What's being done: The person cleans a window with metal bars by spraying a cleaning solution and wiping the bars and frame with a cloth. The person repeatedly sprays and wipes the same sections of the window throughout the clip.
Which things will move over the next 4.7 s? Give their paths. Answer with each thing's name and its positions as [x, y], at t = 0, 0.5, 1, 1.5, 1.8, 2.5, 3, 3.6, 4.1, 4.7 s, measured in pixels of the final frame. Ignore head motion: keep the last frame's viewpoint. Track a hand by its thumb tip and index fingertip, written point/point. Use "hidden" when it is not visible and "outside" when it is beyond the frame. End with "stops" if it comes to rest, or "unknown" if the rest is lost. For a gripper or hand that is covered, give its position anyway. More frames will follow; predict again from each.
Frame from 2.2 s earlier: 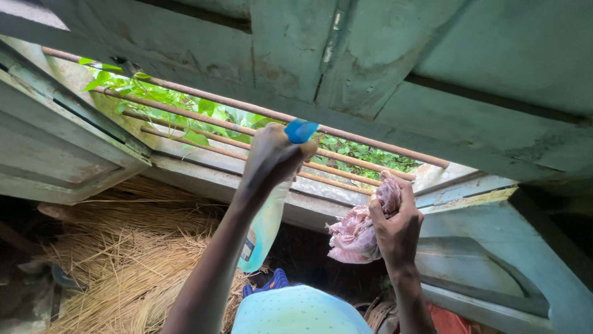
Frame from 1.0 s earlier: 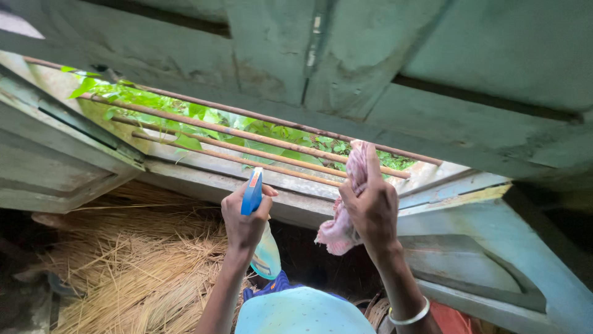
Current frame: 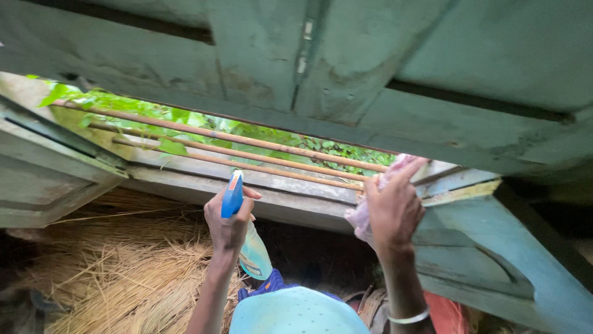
spray bottle with blue nozzle: [249, 235] [256, 240] [248, 243] [256, 248] [256, 248] [256, 248] [256, 248] [258, 248] [249, 247] [268, 216]
pink checked cloth: [376, 197] [336, 190] [295, 219] [358, 225] [338, 230] [340, 191] [353, 192] [356, 196] [343, 189] [297, 187]
left hand: [246, 197]/[256, 197] [254, 204]/[263, 202] [244, 207]/[254, 203] [255, 210]/[266, 209] [257, 209]/[266, 209] [256, 211]/[266, 212] [257, 212]/[266, 213] [259, 211]/[268, 211] [246, 211]/[256, 210] [280, 178]/[279, 178]
right hand: [375, 178]/[427, 159] [337, 161]/[350, 149] [297, 187]/[312, 145] [362, 199]/[388, 182] [351, 208]/[357, 204] [395, 188]/[391, 185] [410, 185]/[404, 183] [380, 164]/[390, 149] [353, 147]/[356, 139] [286, 139]/[281, 126]

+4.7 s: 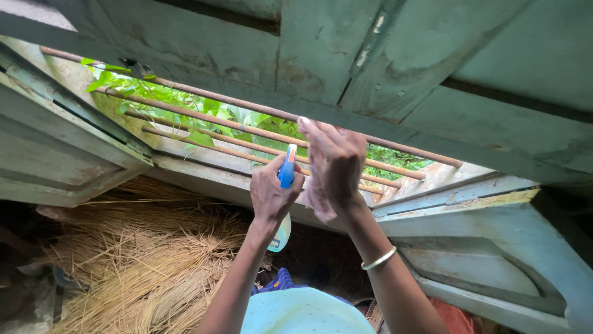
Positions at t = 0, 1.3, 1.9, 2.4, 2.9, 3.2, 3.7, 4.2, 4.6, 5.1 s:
spray bottle with blue nozzle: [284, 209] [277, 229] [275, 233] [264, 225] [257, 219] [250, 217] [239, 220] [246, 218] stops
pink checked cloth: [316, 181] [330, 238] [350, 225] [332, 181] [293, 133] [285, 129] [273, 125] [256, 129] [269, 128] [302, 140]
left hand: [298, 172]/[296, 172] [285, 191]/[288, 194] [280, 190]/[283, 192] [264, 186]/[269, 187] [254, 179]/[259, 179] [245, 179]/[249, 179] [232, 181]/[238, 181] [240, 180]/[245, 178] stops
right hand: [308, 133]/[305, 120] [347, 217]/[361, 212] [384, 203]/[382, 207] [370, 184]/[375, 184] [305, 119]/[307, 101] [285, 108]/[287, 96] [213, 93]/[224, 85] [237, 107]/[232, 92] [270, 111]/[259, 94] [344, 118]/[338, 113]

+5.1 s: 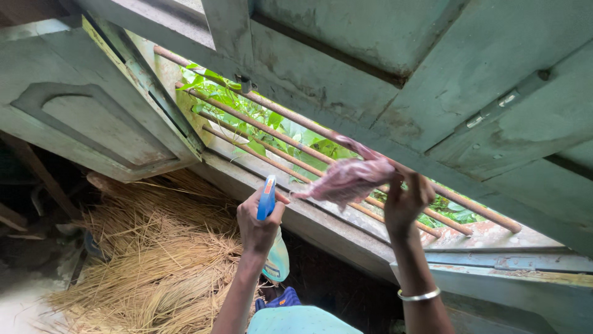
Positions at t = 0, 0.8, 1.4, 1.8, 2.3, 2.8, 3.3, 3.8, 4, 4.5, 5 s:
spray bottle with blue nozzle: [276, 238] [286, 246] [300, 257] [310, 267] [301, 262] [304, 266] [298, 264] [277, 224] [260, 204] [239, 204] [247, 208]
pink checked cloth: [350, 177] [364, 253] [373, 235] [353, 253] [358, 256] [352, 258] [348, 248] [328, 211] [293, 174] [258, 134] [281, 147]
left hand: [279, 202]/[284, 201] [293, 208]/[298, 209] [316, 216]/[317, 217] [334, 231]/[332, 230] [335, 230]/[333, 233] [332, 230]/[330, 230] [324, 224]/[322, 226] [294, 180]/[293, 181] [270, 155]/[268, 163] [245, 162]/[246, 163] [254, 167]/[255, 168]
right hand: [398, 168]/[393, 162] [380, 242]/[378, 228] [397, 248]/[390, 224] [371, 241]/[368, 238] [391, 231]/[378, 233] [359, 248]/[364, 230] [362, 243]/[365, 236] [341, 186]/[333, 159] [279, 140]/[282, 106] [260, 104]/[245, 82] [307, 129]/[307, 127]

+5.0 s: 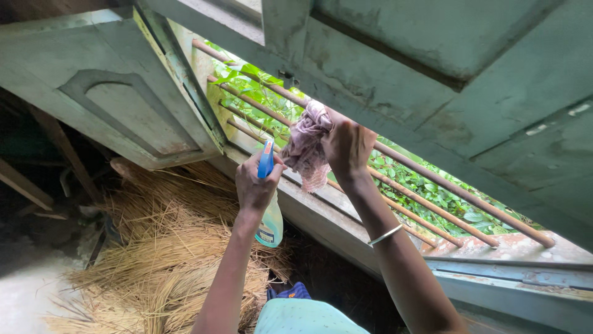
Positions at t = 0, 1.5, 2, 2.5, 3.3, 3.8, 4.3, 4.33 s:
spray bottle with blue nozzle: [271, 202] [342, 263] [337, 266] [329, 260] [318, 256] [315, 256] [307, 257] [307, 258]
pink checked cloth: [308, 146] [405, 290] [416, 274] [417, 245] [414, 239] [425, 239] [420, 238] [420, 238]
left hand: [281, 163]/[282, 165] [368, 235]/[366, 236] [361, 236]/[360, 238] [352, 229]/[352, 233] [338, 224]/[339, 228] [335, 225]/[337, 228] [322, 225]/[326, 229] [324, 225]/[328, 229]
right hand: [334, 130]/[334, 128] [401, 283]/[412, 263] [431, 264]/[445, 255] [471, 245]/[448, 229] [468, 237]/[452, 232] [487, 242]/[467, 241] [472, 240]/[453, 231] [472, 239]/[453, 231]

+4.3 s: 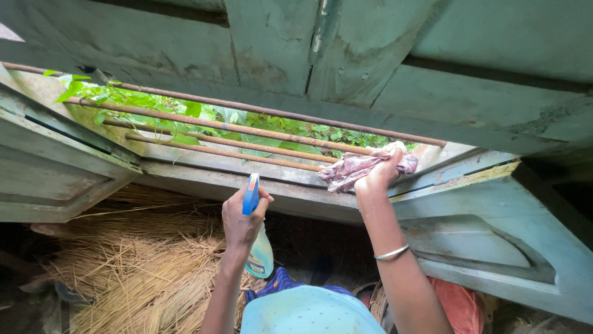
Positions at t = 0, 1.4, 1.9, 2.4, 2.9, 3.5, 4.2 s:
pink checked cloth: [361, 168] [317, 187] [353, 188] [360, 173] [361, 173] [347, 184] [359, 179]
right hand: [401, 149]/[385, 149] [317, 179]/[316, 170] [370, 182]/[377, 166] [401, 159]/[388, 152] [402, 159]/[391, 154] [394, 160]/[378, 154] [393, 155]/[387, 151]

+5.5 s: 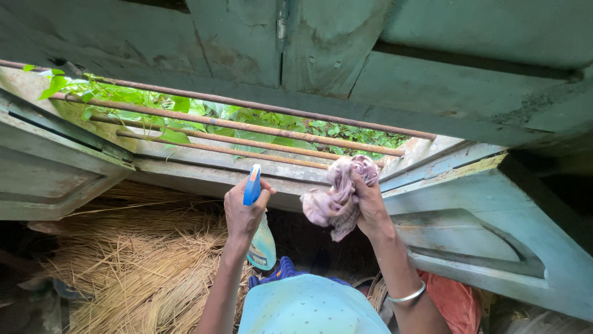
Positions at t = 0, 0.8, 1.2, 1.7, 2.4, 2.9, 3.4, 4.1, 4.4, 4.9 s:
spray bottle with blue nozzle: [261, 227] [263, 229] [263, 230] [261, 229] [256, 228] [249, 228] [248, 227] [260, 230] stops
pink checked cloth: [337, 197] [330, 191] [333, 194] [337, 201] [360, 167] [303, 147] [286, 175] [341, 194] [317, 190] [341, 199]
left hand: [265, 190]/[271, 192] [268, 192]/[273, 194] [267, 192]/[272, 193] [265, 193]/[272, 195] [260, 190]/[264, 192] [250, 191]/[255, 193] [247, 189]/[255, 190] [263, 190]/[267, 192] [270, 192]/[270, 194] [269, 191]/[271, 194]
right hand: [351, 173]/[344, 167] [331, 179]/[338, 167] [362, 167]/[342, 163] [339, 186]/[339, 176] [360, 153]/[371, 140] [300, 146]/[297, 134] [299, 174]/[291, 163] [350, 177]/[348, 163] [335, 186]/[336, 164] [354, 176]/[344, 161]

